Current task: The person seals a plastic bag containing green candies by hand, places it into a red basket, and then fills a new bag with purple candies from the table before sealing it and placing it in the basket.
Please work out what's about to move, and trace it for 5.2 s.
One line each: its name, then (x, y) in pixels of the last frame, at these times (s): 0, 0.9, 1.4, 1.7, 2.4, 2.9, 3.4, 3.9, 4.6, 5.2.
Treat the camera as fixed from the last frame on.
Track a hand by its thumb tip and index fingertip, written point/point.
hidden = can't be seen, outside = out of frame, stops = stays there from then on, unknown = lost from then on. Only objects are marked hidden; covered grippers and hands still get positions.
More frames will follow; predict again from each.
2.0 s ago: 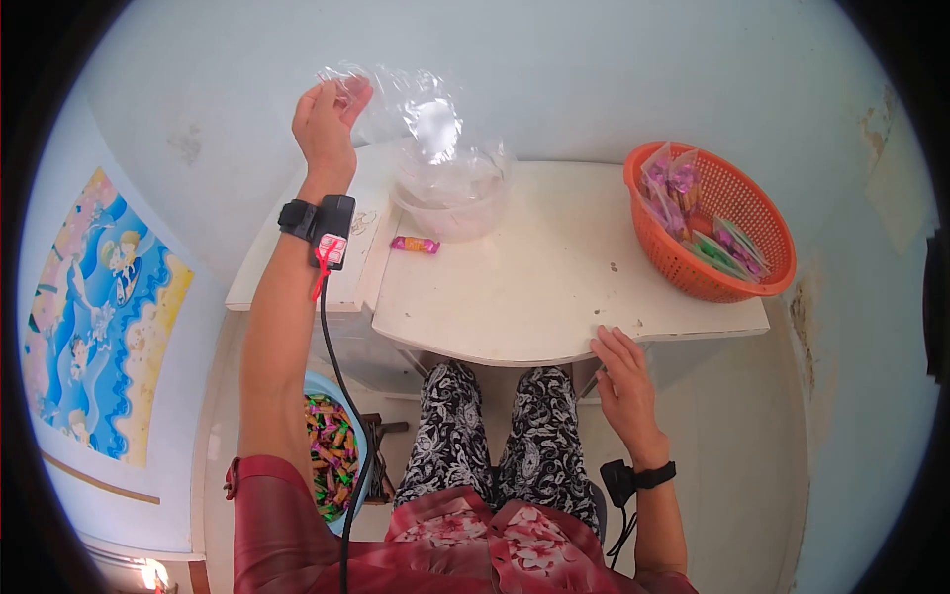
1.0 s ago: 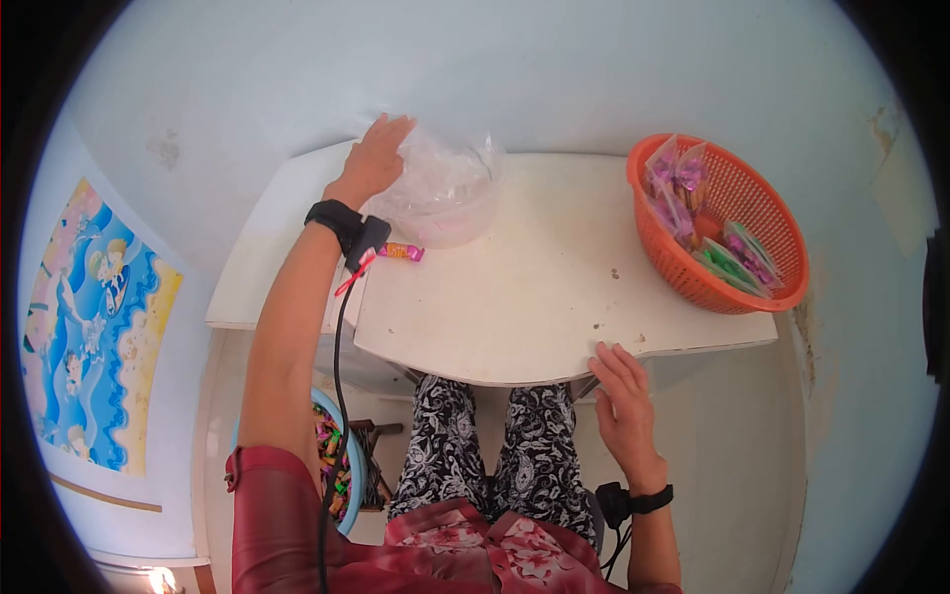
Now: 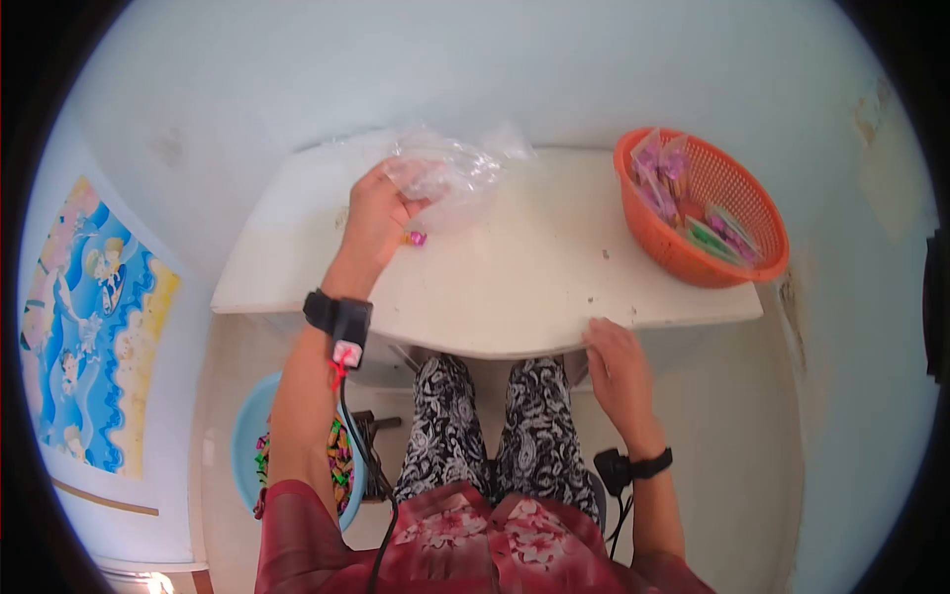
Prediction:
clear zip bag with white label: (445, 171) (491, 347) (494, 350) (500, 345) (455, 353) (457, 351) (486, 373) (487, 340) (474, 329) (478, 354)
small clear zip bag: (505, 146) (534, 233) stops
left hand: (408, 165)/(419, 159) (479, 357)/(480, 321) (453, 352)/(460, 320) (454, 347)/(458, 316) (480, 362)/(493, 358) (470, 363)/(477, 372) (485, 387)/(477, 396) (467, 387)/(454, 374) (481, 375)/(486, 323) (461, 356)/(441, 333)
right hand: (596, 353)/(588, 331) (525, 341)/(525, 336) (532, 354)/(525, 347) (542, 349)/(538, 347) (499, 369)/(488, 350) (477, 387)/(483, 363) (507, 364)/(504, 366) (518, 340)/(517, 330) (509, 365)/(490, 349) (519, 336)/(508, 318)

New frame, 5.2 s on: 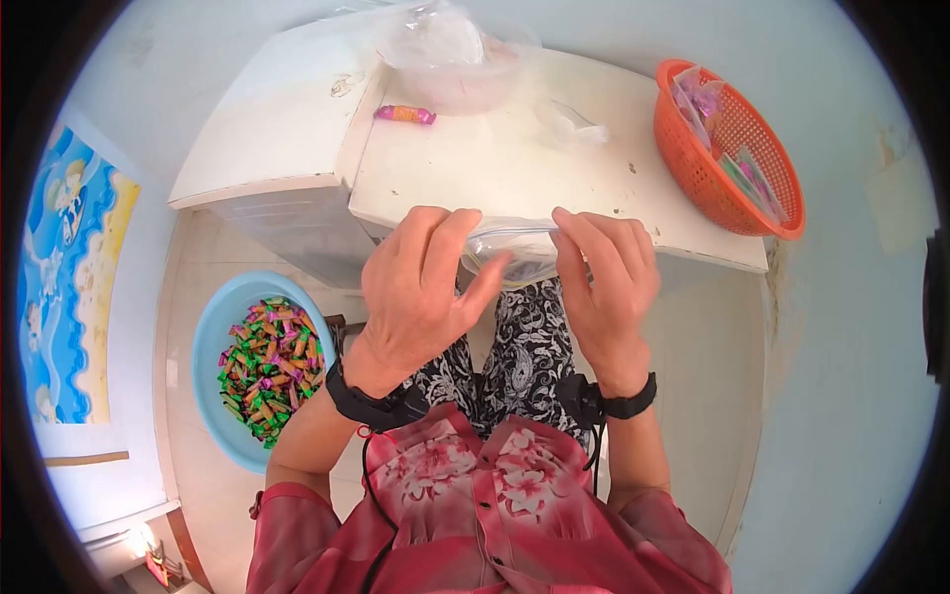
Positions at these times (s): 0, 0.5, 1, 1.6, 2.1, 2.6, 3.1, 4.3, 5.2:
clear zip bag with white label: (511, 249) (494, 242) (516, 190) stops
green wrapped candy: hidden hidden hidden hidden hidden hidden hidden (261, 391) (407, 218)
left hand: (487, 250)/(474, 216) (476, 243)/(480, 232) (474, 212)/(479, 200) (332, 268)/(324, 250) (252, 381)/(246, 375) (313, 370)/(274, 350) (316, 370)/(291, 355) (234, 390)/(229, 385) (383, 196)/(378, 172)
right hand: (562, 234)/(561, 208) (546, 244)/(566, 209) (557, 222)/(560, 214) (536, 308)/(535, 282) (480, 376)/(465, 370) (470, 376)/(452, 366) (465, 372)/(451, 362) (478, 369)/(465, 360) (482, 375)/(471, 363)

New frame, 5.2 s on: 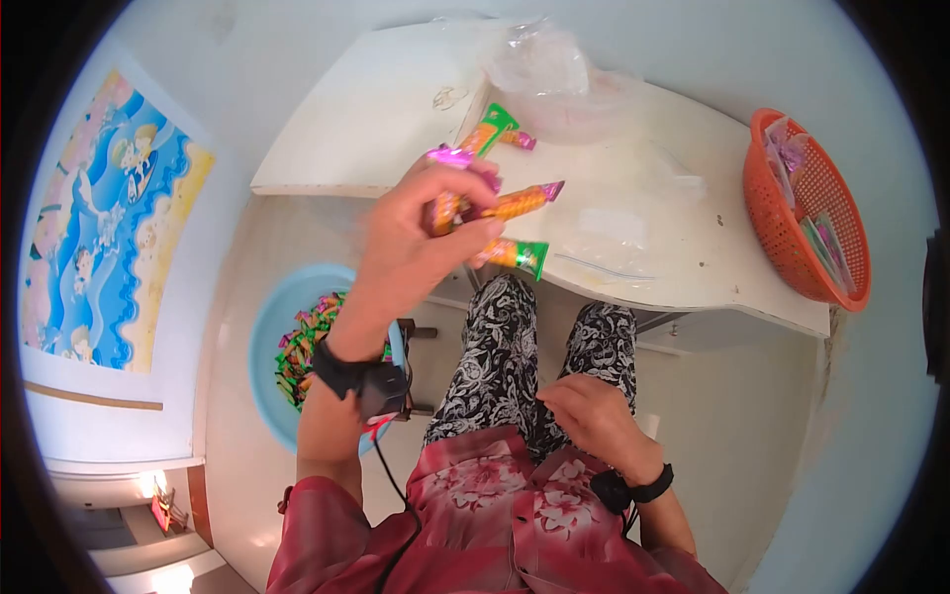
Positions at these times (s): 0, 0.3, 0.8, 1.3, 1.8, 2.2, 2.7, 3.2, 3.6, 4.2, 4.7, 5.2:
clear zip bag with white label: (609, 238) (609, 238) (609, 238) (609, 238) (609, 238) (633, 239) (660, 233) (651, 240) stops
green wrapped candy: (487, 131) (515, 97) (504, 88) (494, 89) (499, 108) stops
green wrapped candy: (512, 254) (543, 187) (542, 166) (549, 173) (549, 173) (543, 189) (526, 153) (507, 118) stops
purple wrapped candy: hidden hidden hidden hidden hidden hidden hidden (524, 161) (596, 185) (595, 209) stops
purple wrapped candy: hidden hidden hidden (546, 143) (546, 143) (546, 143) (546, 143) (546, 143) (567, 149) (604, 147) (614, 156) (614, 156)
purple wrapped candy: hidden hidden hidden hidden hidden hidden hidden hidden (497, 156) (497, 156) (523, 167) (554, 178)
purple wrapped candy: hidden hidden hidden hidden hidden hidden hidden hidden (500, 140) (500, 140) (500, 140) (525, 159)
left hand: (493, 230)/(491, 206) (534, 165)/(537, 152) (529, 152)/(534, 141) (537, 157)/(537, 94) (534, 189)/(536, 160) (537, 202)/(529, 187) (520, 123)/(520, 109) (505, 183)/(503, 167) (574, 203)/(579, 174) (602, 193)/(600, 167) (519, 184)/(519, 157) (509, 171)/(513, 140)
right hand: (552, 408)/(544, 395) (572, 416)/(567, 403) (583, 417)/(579, 405) (580, 419)/(574, 408) (641, 338)/(649, 314) (648, 283)/(652, 273) (671, 279)/(676, 271) (676, 288)/(688, 267) (673, 289)/(679, 272) stops

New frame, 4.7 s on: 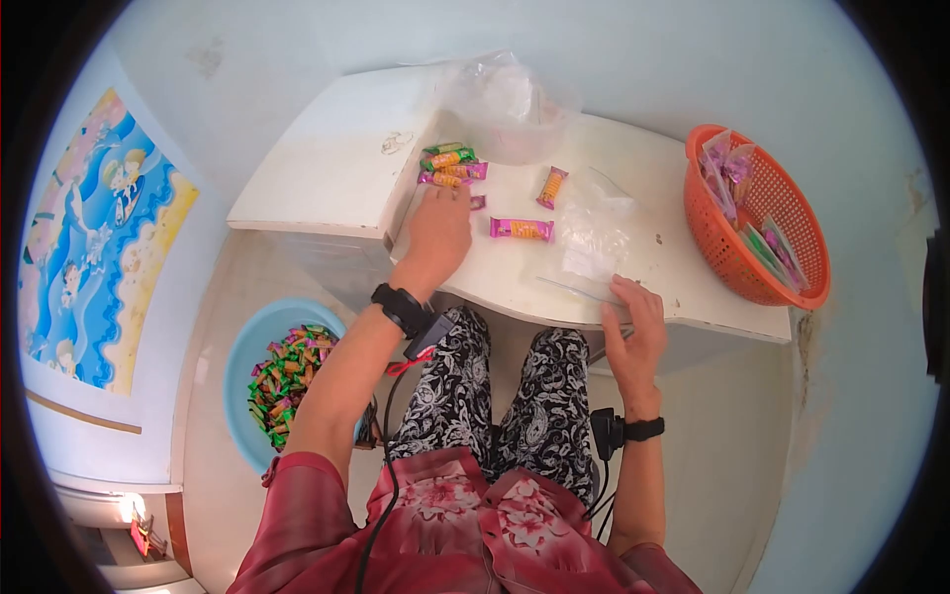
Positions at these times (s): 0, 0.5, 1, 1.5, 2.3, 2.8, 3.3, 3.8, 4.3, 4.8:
green wrapped candy: (448, 159) (448, 159) (448, 159) (470, 167) (446, 161) stops
purple wrapped candy: (463, 202) (493, 211) (519, 225) stops
purple wrapped candy: (442, 180) (465, 195) (487, 209) stops
purple wrapped candy: (468, 171) (468, 171) (470, 164) (471, 159) (521, 197) stops
left hand: (462, 219)/(462, 193) (453, 207)/(457, 178) (464, 187)/(470, 164) (462, 164)/(462, 154) (511, 197)/(530, 186) (458, 189)/(460, 180) (437, 216)/(459, 190) (303, 365)/(307, 356) (358, 403)/(349, 399) (333, 379)/(326, 368)
right hand: (608, 308)/(615, 288) (609, 309)/(614, 289) (609, 309)/(614, 290) (608, 309)/(614, 291) (607, 309)/(612, 292) (608, 308)/(612, 293) (610, 313)/(614, 290) (638, 305)/(640, 287) (538, 334)/(526, 324) (553, 324)/(543, 312)

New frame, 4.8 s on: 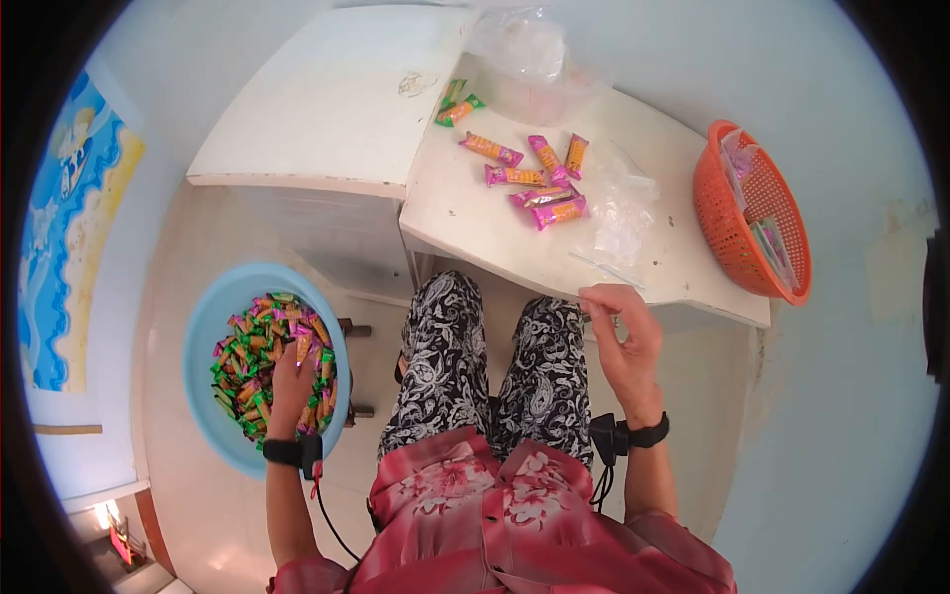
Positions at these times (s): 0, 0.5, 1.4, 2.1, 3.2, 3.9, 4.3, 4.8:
clear zip bag with white label: (613, 244) (613, 244) (609, 239) hidden (612, 217) (618, 242) (621, 249) (629, 249)
purple wrapped candy: (560, 212) (560, 212) (560, 212) hidden (665, 238) (627, 308) (612, 305) (619, 283)
pair of purple wrapped candies: (304, 345) (505, 231) (478, 191) stops
left hand: (309, 355)/(300, 343) (504, 252)/(501, 219) (590, 293)/(616, 265) (572, 312)/(585, 293) (589, 275)/(585, 267) (578, 273)/(588, 264) (582, 258)/(586, 251) (597, 277)/(602, 267)
right hand: (593, 306)/(587, 294) (613, 285)/(621, 267) (615, 286)/(618, 274) (563, 228)/(545, 201) (655, 246)/(681, 209) (628, 329)/(656, 316) (616, 323)/(640, 317) (611, 298)/(632, 292)

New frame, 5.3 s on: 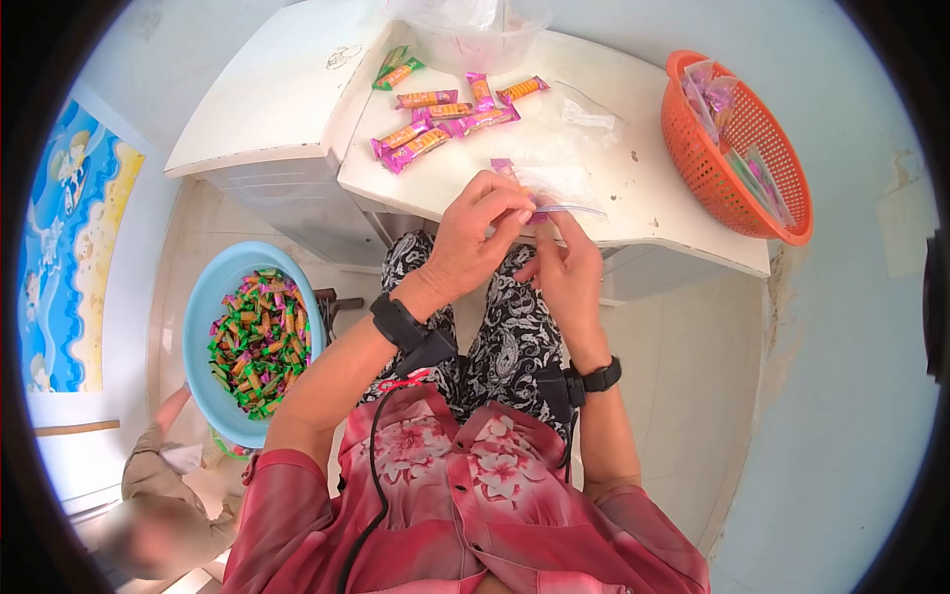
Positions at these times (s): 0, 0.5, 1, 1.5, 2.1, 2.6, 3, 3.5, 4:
clear zip bag with white label: (558, 181) (556, 182) (546, 178) (545, 164) (503, 197) (521, 198) stops
purple wrapped candy: (518, 187) (513, 179) (512, 178) (544, 162) (526, 180) stops
left hand: (523, 215)/(529, 207) (516, 224)/(524, 218) (495, 195)/(500, 188) (536, 197)/(551, 183) (479, 235)/(492, 206) (459, 233)/(469, 200) (444, 215)/(454, 181) (506, 254)/(503, 200) (504, 228)/(514, 216)
right hand: (532, 235)/(536, 207) (527, 221)/(532, 201) (586, 232)/(597, 235) (570, 183)/(572, 160) (558, 240)/(556, 190) (715, 202)/(746, 172) (696, 173)/(725, 144) (593, 261)/(599, 236) (521, 270)/(515, 230)

